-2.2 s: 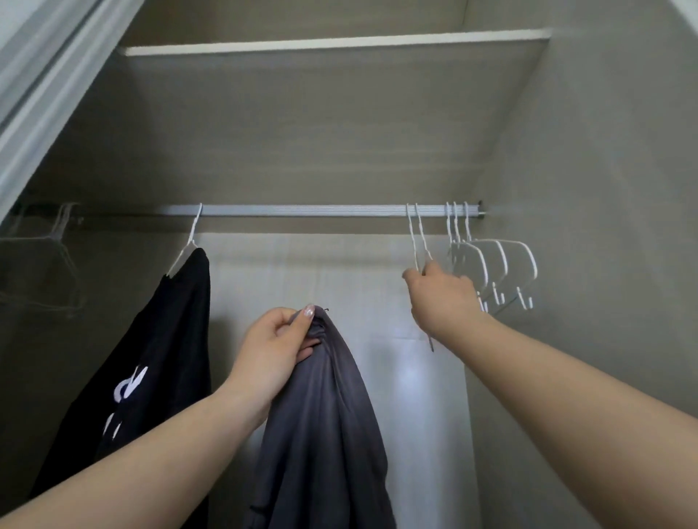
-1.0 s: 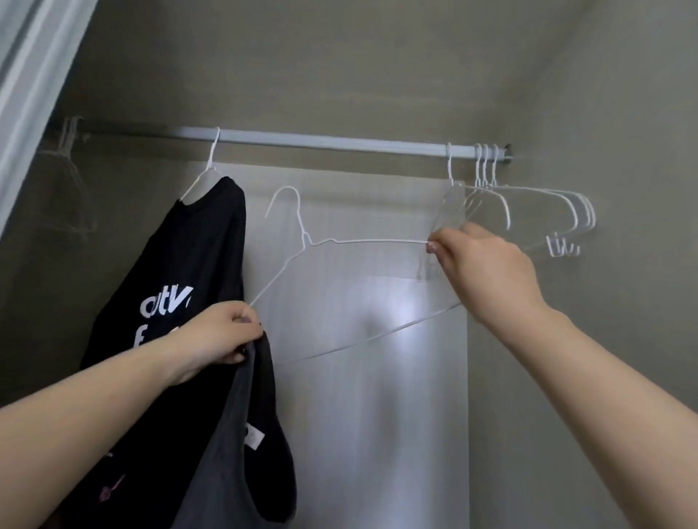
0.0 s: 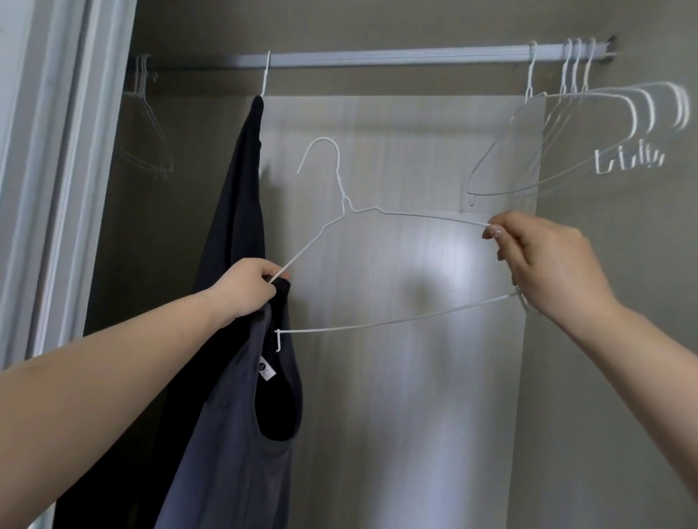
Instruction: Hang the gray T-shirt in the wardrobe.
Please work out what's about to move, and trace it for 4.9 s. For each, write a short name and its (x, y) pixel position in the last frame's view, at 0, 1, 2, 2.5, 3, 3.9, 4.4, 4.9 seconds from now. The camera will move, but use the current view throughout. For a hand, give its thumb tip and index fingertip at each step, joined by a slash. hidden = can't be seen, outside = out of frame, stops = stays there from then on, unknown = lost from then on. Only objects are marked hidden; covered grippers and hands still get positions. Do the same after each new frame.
dark gray printed T-shirt: (238, 431) (252, 432) (304, 457) (324, 462) (362, 459) (424, 440) (400, 424) (393, 398)
white wire hanger: (376, 262) (351, 305) (310, 307) (336, 307) (392, 296) (433, 299) (423, 282) (410, 261)
left hand: (269, 285)/(291, 276) (334, 246)/(312, 263) (285, 260)/(285, 262) (349, 291)/(351, 286) (362, 297)/(359, 296) (369, 322)/(370, 303) (350, 281)/(352, 289) (333, 264)/(302, 283)
right hand: (496, 226)/(486, 236) (437, 311)/(427, 284) (414, 391)/(436, 394) (406, 321)/(402, 315) (432, 302)/(434, 314) (483, 305)/(483, 307) (481, 308)/(477, 304) (469, 286)/(467, 303)

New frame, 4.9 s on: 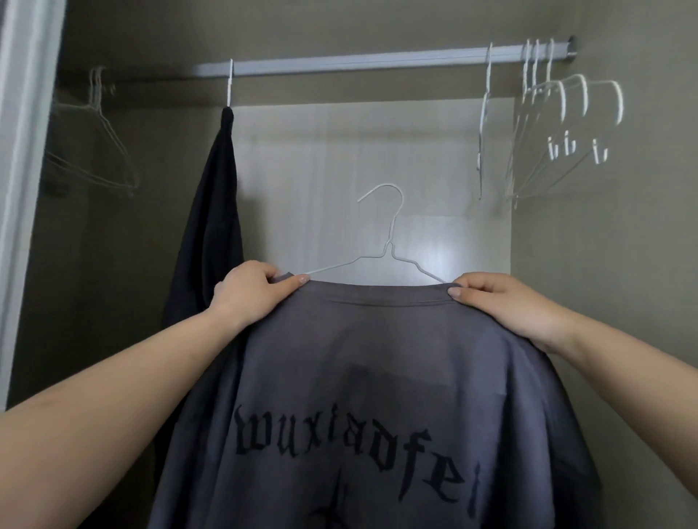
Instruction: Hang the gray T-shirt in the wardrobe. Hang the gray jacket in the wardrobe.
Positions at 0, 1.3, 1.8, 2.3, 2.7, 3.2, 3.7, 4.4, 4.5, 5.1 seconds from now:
dark gray printed T-shirt: (376, 414) (252, 224) (217, 224) (202, 235) (209, 292) hidden hidden hidden hidden hidden
white wire hanger: (387, 267) (268, 95) (235, 108) (241, 115) (241, 115) hidden hidden hidden hidden hidden
left hand: (305, 276)/(273, 298) (235, 138)/(241, 105) (188, 133)/(200, 110) (188, 130)/(174, 93) (140, 186)/(149, 162) unknown
right hand: (447, 291)/(446, 309) (236, 91)/(234, 109) (205, 99)/(207, 115) (214, 122)/(221, 109) (179, 195)/(173, 161) unknown

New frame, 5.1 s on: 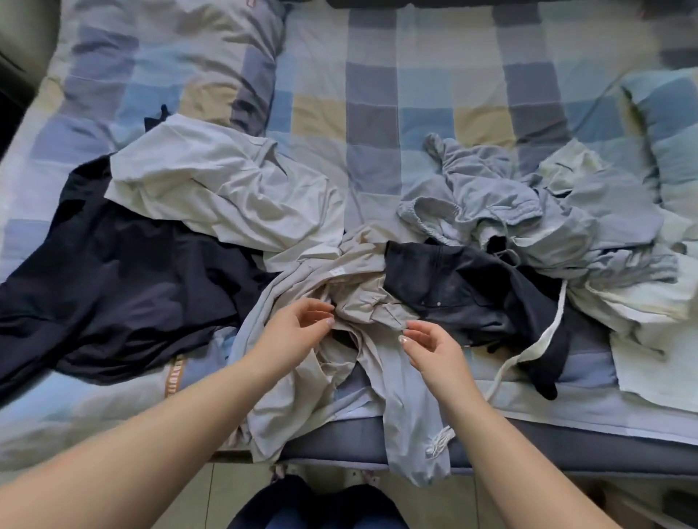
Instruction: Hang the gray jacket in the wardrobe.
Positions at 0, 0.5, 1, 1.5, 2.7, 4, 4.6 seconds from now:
light gray zip jacket: (344, 349) (333, 332) (305, 302) (281, 293) hidden hidden hidden
left hand: (334, 318)/(338, 311) (336, 279)/(338, 271) (255, 237)/(263, 211) (183, 170)/(149, 104) unknown
right hand: (398, 338)/(401, 323) (376, 307)/(390, 301) (365, 270)/(363, 258) (403, 230)/(387, 221) unknown

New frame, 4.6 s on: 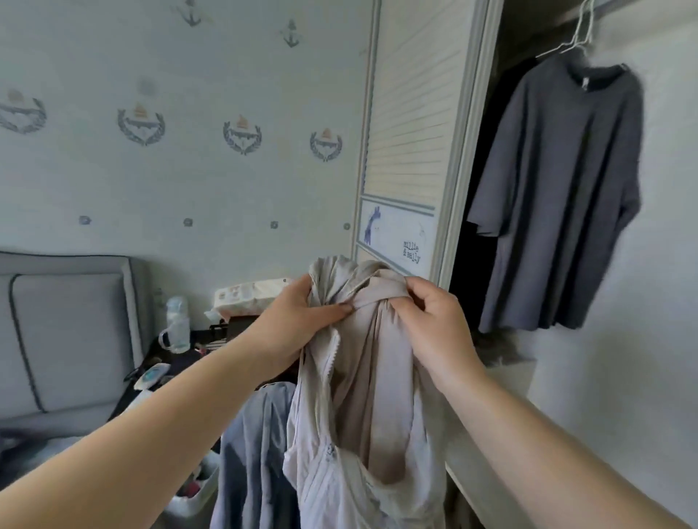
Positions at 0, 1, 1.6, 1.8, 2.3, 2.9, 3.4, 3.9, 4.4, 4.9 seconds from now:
light gray zip jacket: (365, 404) (522, 253) (611, 182) (646, 164) (682, 142) (658, 138) (656, 142) (635, 163) (558, 197) (564, 208)
white wire hanger: hidden outside outside outside outside outside outside outside (639, 101) (613, 134)
left hand: (350, 306)/(347, 287) (525, 166)/(534, 173) (644, 81)/(643, 90) (684, 58)/(673, 76) outside/(680, 74) (686, 56)/(672, 77) (683, 62)/(670, 81) (638, 89)/(640, 96) (570, 124)/(562, 127) (611, 120)/(610, 125)
right hand: (388, 297)/(379, 302) (599, 172)/(590, 172) outside outside outside outside outside outside outside outside

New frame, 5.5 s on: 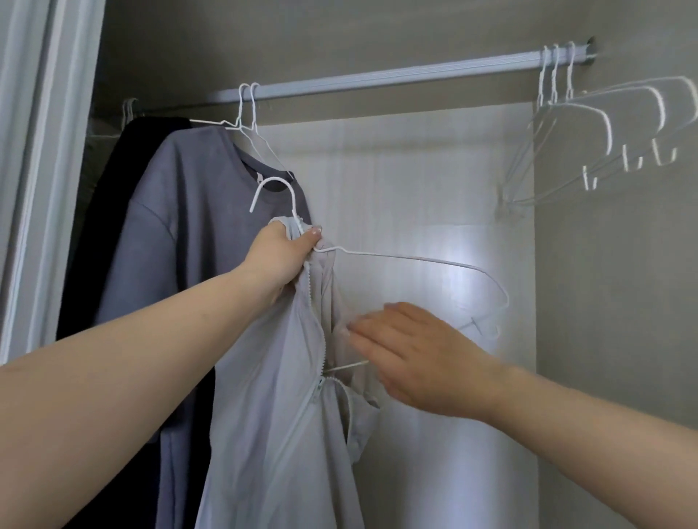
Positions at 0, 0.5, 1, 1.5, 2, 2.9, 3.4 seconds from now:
light gray zip jacket: (284, 398) (279, 440) (298, 466) (314, 480) (326, 488) (371, 461) (402, 414)
white wire hanger: (365, 300) (347, 333) (302, 342) (294, 349) (336, 350) (377, 310) (384, 268)
left hand: (316, 225)/(316, 240) (308, 241)/(303, 259) (257, 275)/(248, 296) (264, 296)/(253, 317) (329, 300)/(297, 322) (315, 292)/(297, 308) (387, 230)/(376, 249)
right hand: (384, 367)/(353, 329) (355, 519)/(360, 503) (428, 435)/(435, 415) (433, 393)/(439, 385) (409, 368)/(420, 374) (454, 339)/(425, 328) (442, 285)/(430, 282)

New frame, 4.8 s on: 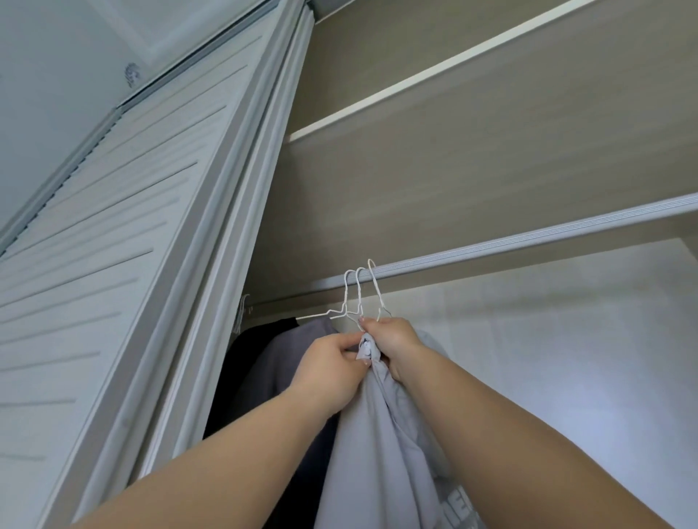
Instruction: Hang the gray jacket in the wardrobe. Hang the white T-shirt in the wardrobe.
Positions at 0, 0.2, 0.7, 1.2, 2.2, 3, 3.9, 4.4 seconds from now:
light gray zip jacket: (387, 447) (367, 448) (373, 492) outside hidden hidden hidden hidden
white wire hanger: (383, 320) (372, 323) (367, 331) (466, 396) hidden hidden hidden hidden
left hand: (367, 360)/(384, 340) (348, 358)/(362, 342) (351, 380)/(362, 350) outside unknown
right hand: (356, 318)/(358, 336) (346, 323)/(349, 340) (365, 329)/(375, 318) outside unknown

